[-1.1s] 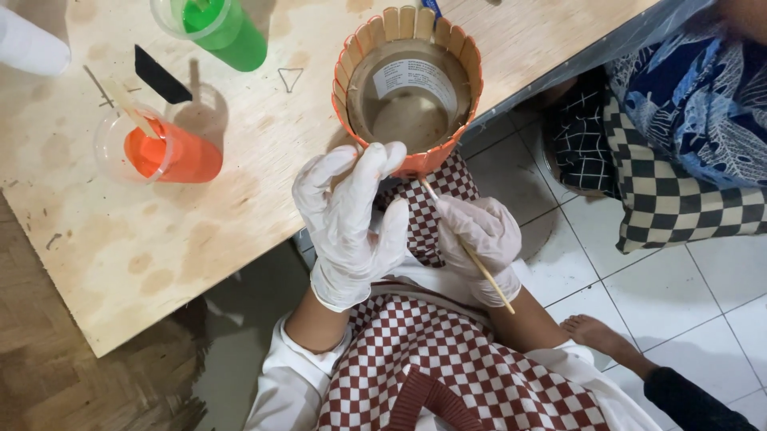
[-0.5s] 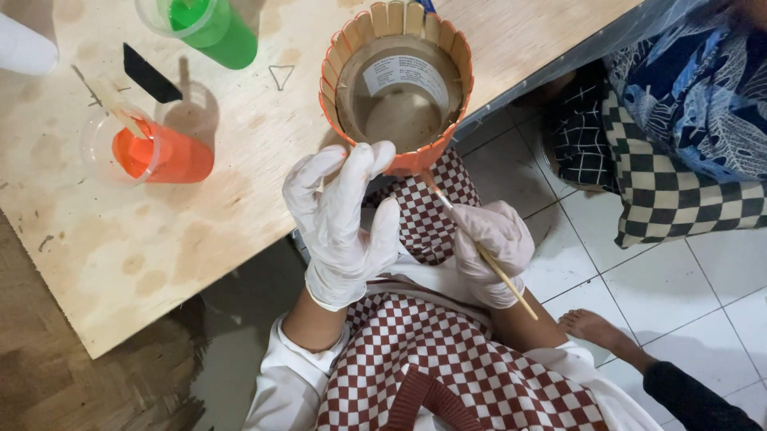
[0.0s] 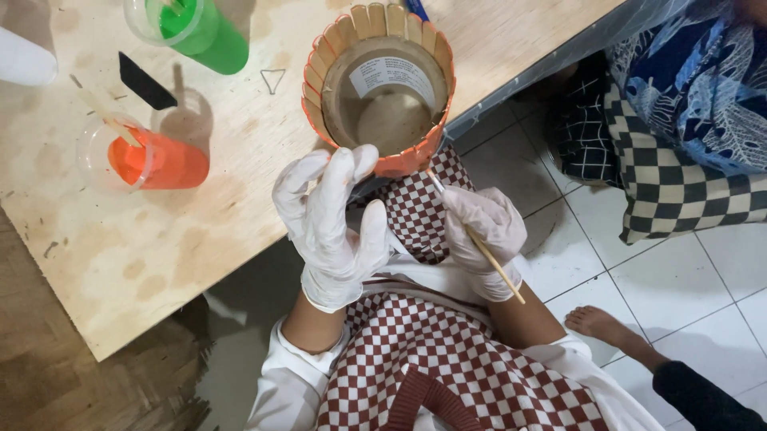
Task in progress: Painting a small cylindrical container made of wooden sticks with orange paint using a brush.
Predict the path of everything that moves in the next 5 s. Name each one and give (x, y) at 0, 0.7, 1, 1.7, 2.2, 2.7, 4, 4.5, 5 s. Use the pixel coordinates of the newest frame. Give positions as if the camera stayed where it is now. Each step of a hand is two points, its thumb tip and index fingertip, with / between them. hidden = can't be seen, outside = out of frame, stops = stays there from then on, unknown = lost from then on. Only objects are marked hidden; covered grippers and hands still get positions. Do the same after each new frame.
wooden-handled paintbrush: (475, 237) (482, 225) (491, 225) (473, 241) (532, 254) (500, 253) (478, 246) (598, 257) (563, 242)
left hand: (371, 199)/(344, 164) (367, 202)/(335, 163) (369, 202)/(334, 162) (377, 201)/(353, 157) (292, 236)/(259, 198) (286, 262)/(262, 243) (286, 262)/(267, 236) (435, 184)/(426, 161) (301, 259)/(310, 257)
right hand: (459, 200)/(473, 235) (473, 192)/(501, 224) (471, 202)/(463, 216) (462, 210)/(494, 232) (504, 231)/(496, 233) (470, 237)/(475, 238) (513, 235)/(498, 222) (598, 255)/(594, 240) (568, 240)/(569, 243)

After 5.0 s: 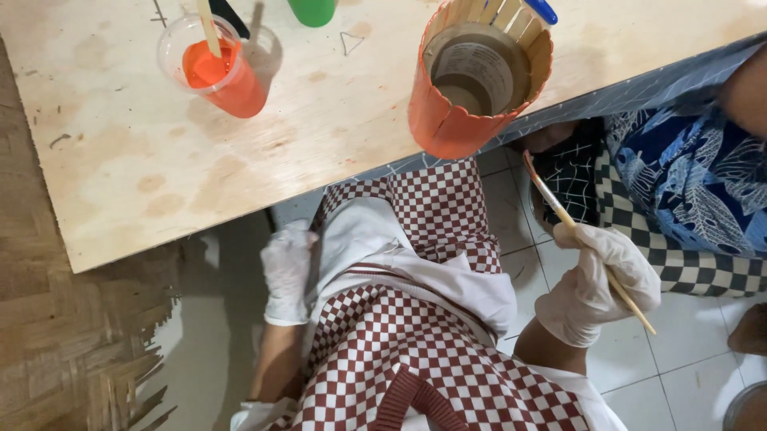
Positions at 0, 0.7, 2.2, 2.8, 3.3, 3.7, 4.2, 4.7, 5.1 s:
wooden-handled paintbrush: (587, 244) (504, 231) (556, 208) (542, 213) (583, 181) (584, 178) (598, 173) (617, 194) (610, 191)
orange-painted wooden stick container: (479, 77) (479, 77) (479, 77) (479, 77) (479, 77) (479, 77) (479, 77) (388, 125) (429, 80)
left hand: (302, 232)/(310, 233) (293, 266)/(267, 259) (325, 215)/(298, 203) (350, 220)/(325, 209) (369, 221)/(370, 181) (443, 172)/(433, 135) (451, 79)/(435, 79) (393, 122)/(408, 114) (369, 142)/(390, 151)
right hand: (592, 243)/(593, 245) (499, 234)/(492, 209) (522, 236)/(512, 206) (529, 226)/(520, 196) (578, 181)/(569, 156) (568, 178)/(572, 152) (582, 162)/(607, 185) (609, 206)/(612, 170) (592, 209)/(597, 169)

